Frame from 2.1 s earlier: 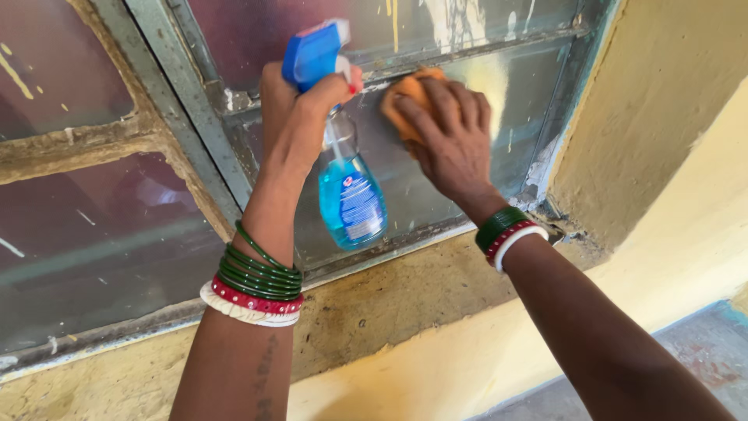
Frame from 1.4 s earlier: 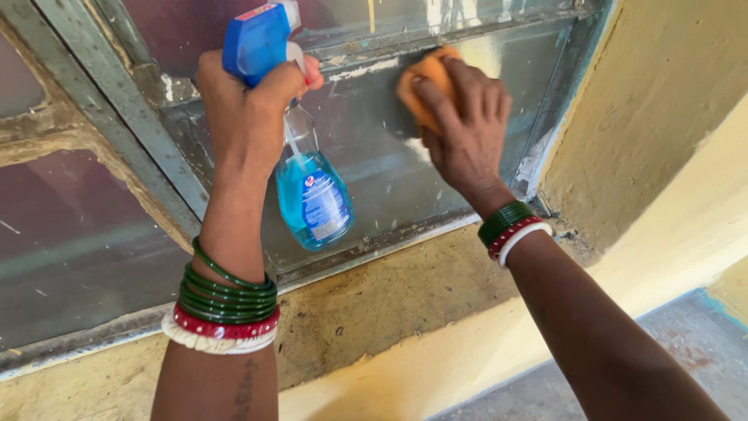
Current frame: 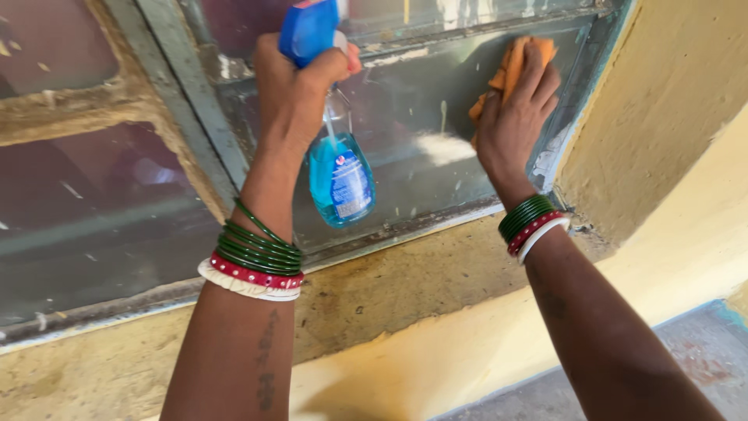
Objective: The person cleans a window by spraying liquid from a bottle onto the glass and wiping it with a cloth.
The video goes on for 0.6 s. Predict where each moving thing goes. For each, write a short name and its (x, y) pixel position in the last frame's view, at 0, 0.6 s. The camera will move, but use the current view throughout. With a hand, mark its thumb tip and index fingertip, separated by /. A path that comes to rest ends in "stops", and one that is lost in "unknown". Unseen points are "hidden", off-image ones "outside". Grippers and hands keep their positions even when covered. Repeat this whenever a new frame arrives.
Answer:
blue spray bottle: (333, 123) (269, 139)
orange cloth: (512, 76) (361, 93)
left hand: (337, 53)/(350, 55) (281, 68)/(283, 68)
right hand: (499, 98)/(532, 51) (377, 130)/(366, 68)

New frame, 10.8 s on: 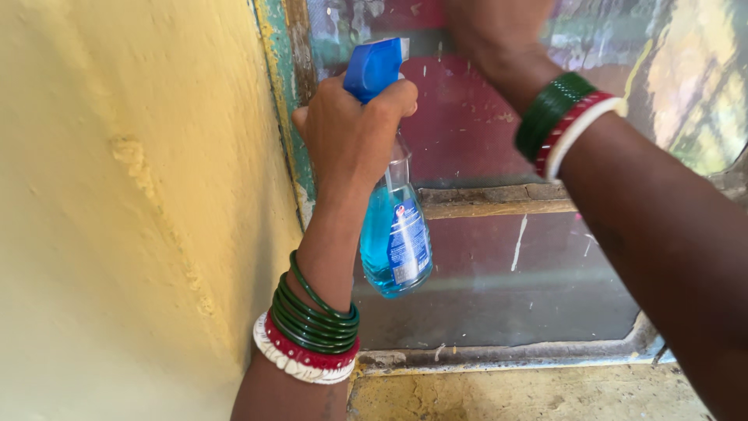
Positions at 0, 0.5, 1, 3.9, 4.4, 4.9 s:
blue spray bottle: (390, 175) (382, 173) (388, 179) (429, 206) (427, 207) (432, 202)
left hand: (408, 96)/(399, 117) (404, 97)/(403, 103) (405, 85)/(402, 101) (441, 155)/(458, 152) (439, 153)/(454, 151) (437, 153)/(454, 145)

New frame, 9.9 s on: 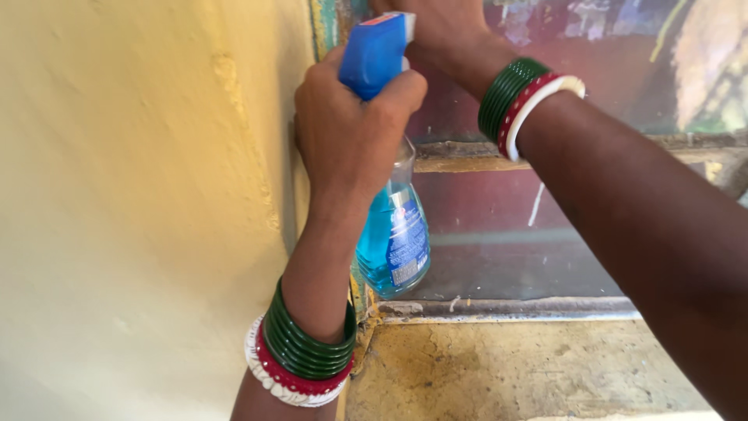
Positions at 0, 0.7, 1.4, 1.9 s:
blue spray bottle: (392, 170) (440, 157) (484, 105) (531, 120)
orange cloth: hidden hidden (385, 10) (401, 25)
left hand: (411, 77)/(396, 74) (452, 74)/(429, 43) outside outside/(456, 60)
right hand: (378, 26)/(384, 13) (432, 71)/(429, 37) (480, 121)/outside (492, 106)/(483, 4)

